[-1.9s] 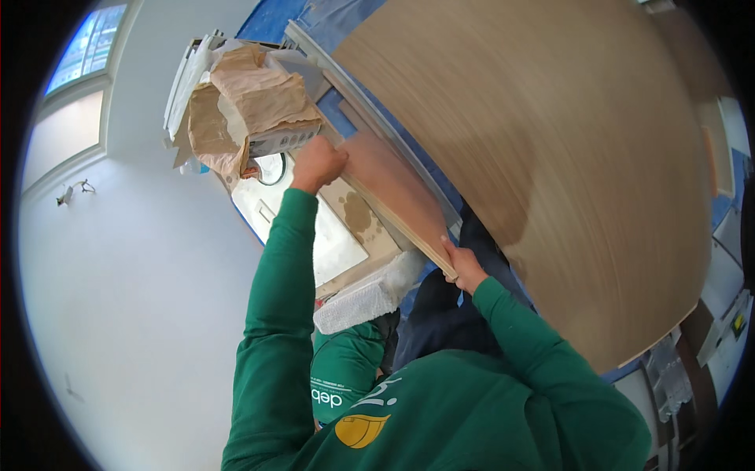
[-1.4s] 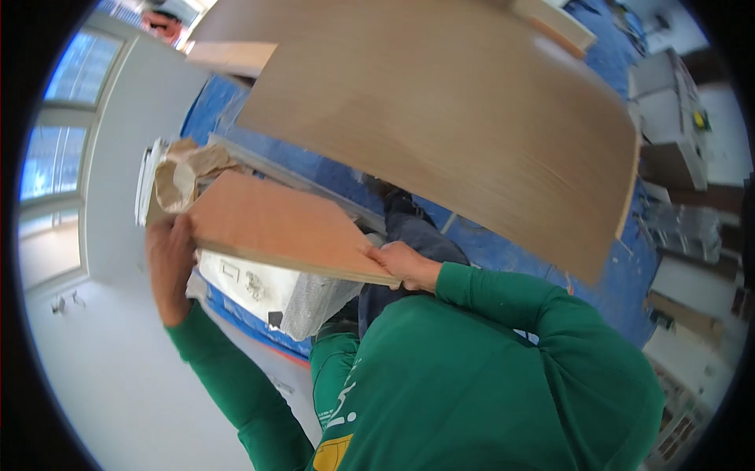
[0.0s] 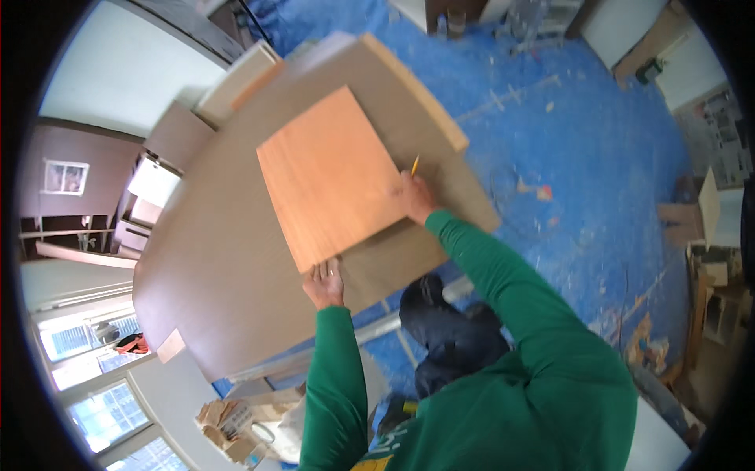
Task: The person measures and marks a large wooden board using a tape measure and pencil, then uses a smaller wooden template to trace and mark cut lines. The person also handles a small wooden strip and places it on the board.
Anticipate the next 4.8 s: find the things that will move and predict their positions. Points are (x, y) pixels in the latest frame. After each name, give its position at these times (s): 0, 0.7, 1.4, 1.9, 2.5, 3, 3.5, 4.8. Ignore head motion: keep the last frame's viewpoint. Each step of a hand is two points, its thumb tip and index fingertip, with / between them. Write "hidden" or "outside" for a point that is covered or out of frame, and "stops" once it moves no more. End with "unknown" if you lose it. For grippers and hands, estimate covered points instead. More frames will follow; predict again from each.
orange plywood panel: (256, 86) (256, 86) (256, 86) (256, 86) (256, 86) (256, 86) (257, 90) outside
left hand: (312, 267)/(317, 261) (484, 349)/(488, 351) (501, 222)/(495, 232) (430, 139)/(419, 153) (373, 77)/(370, 96) (353, 119)/(338, 149) (353, 108)/(335, 143) (330, 97)/(341, 117)
right hand: (390, 192)/(403, 178) (614, 272)/(619, 271) (587, 89)/(588, 105) (560, 73)/(559, 75) (445, 20)/(442, 19) (300, 51)/(303, 50) (288, 80)/(289, 75) outside

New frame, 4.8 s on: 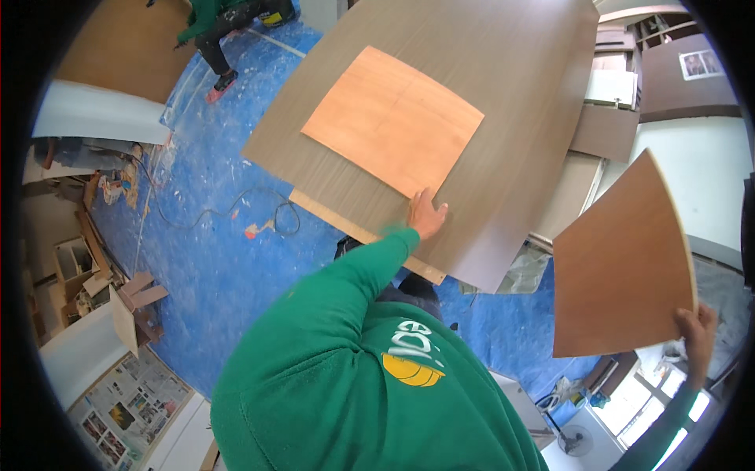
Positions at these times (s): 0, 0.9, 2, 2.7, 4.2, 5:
orange plywood panel: (623, 268) (344, 255) (335, 218) (386, 166) (402, 156) (391, 156)
yellow pencil: hidden (415, 322) (373, 307) hidden (491, 150) (419, 290)
left hand: (441, 202)/(424, 190) (270, 215)/(265, 224) (280, 172)/(271, 179) (334, 135)/(328, 126) (360, 89)/(352, 88) (377, 339)/(384, 332)
right hand: (681, 319)/(680, 314) (399, 324)/(400, 320) (360, 304)/(363, 305) (433, 245)/(441, 247) (484, 141)/(487, 149) (400, 330)/(382, 324)

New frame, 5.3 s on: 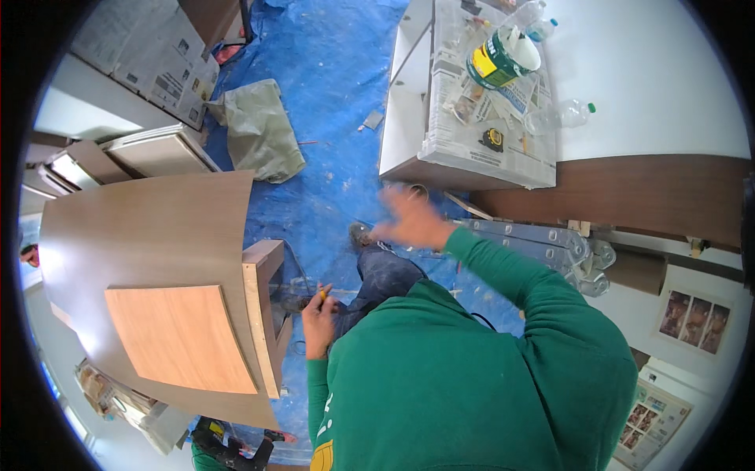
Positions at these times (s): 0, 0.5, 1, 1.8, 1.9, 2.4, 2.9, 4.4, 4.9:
yellow pencil: (324, 292) (337, 337) (349, 373) outside outside (277, 467) (239, 428) (128, 377) (130, 371)
yellow and black tape measure: (492, 140) (428, 268) (361, 377) (317, 439) (315, 442) (331, 453) (321, 460) (171, 389) (165, 387)
left hand: (331, 299)/(333, 290) (326, 324)/(328, 326) (357, 365)/(365, 361) outside outside (274, 464)/(275, 462) (239, 426)/(247, 428) (129, 380)/(129, 379) (134, 373)/(132, 372)
right hand: (378, 232)/(386, 193) (485, 137)/(495, 131) (365, 378)/(346, 375) (329, 408)/(326, 395) (327, 404)/(327, 390) (342, 429)/(349, 422) (314, 452)/(322, 448) (174, 382)/(177, 382) (169, 382)/(173, 384)

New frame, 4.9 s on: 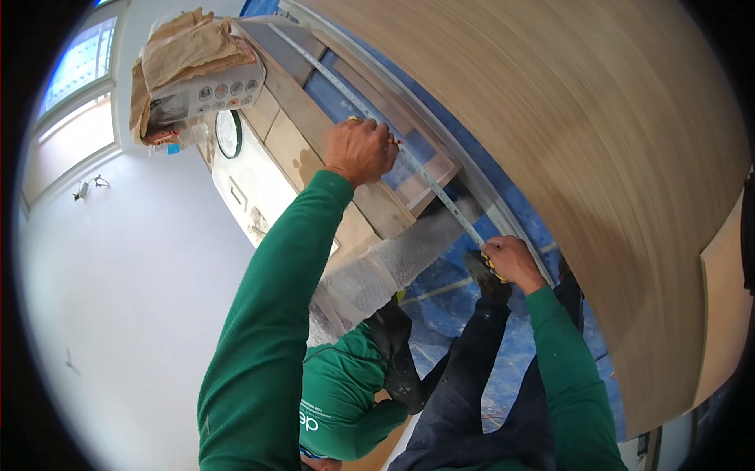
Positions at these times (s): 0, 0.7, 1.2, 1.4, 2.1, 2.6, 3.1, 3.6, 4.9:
yellow pencil: (375, 130) (400, 149) (371, 132) (375, 134) (405, 145) (394, 140) (384, 136) (373, 131) (367, 126)
yellow and black tape measure: (495, 266) (487, 257) (491, 259) (499, 257) (528, 247) (490, 230) (494, 233) (493, 235) (477, 229)
left hand: (389, 144)/(379, 136) (399, 150)/(387, 145) (390, 138)/(384, 128) (395, 142)/(388, 133) (400, 146)/(391, 141) (400, 149)/(389, 145) (398, 147)/(391, 142) (393, 141)/(388, 132) (372, 134)/(385, 132)
right hand: (487, 247)/(487, 253) (483, 240)/(484, 249) (488, 258)/(490, 262) (496, 249)/(499, 253) (523, 237)/(525, 243) (482, 219)/(490, 231) (487, 223)/(495, 237) (484, 227)/(491, 232) (473, 228)/(474, 229)

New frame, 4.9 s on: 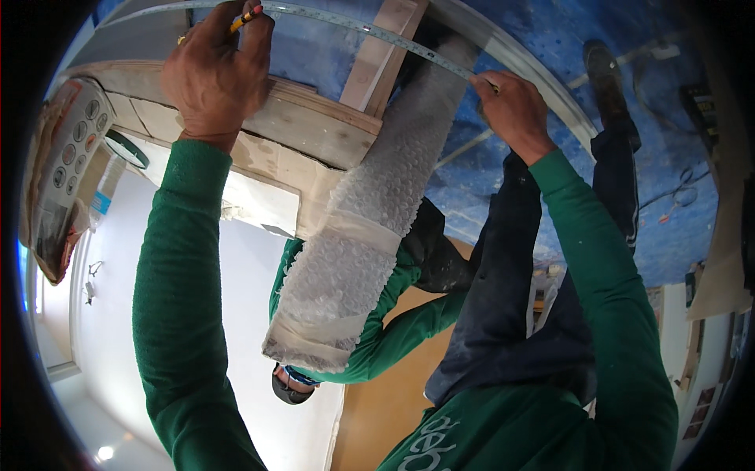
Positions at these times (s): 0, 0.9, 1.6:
yellow pencil: (226, 26) outside hidden
left hand: (243, 28)/(260, 12) (310, 8)/(317, 2) (332, 17)/(327, 11)

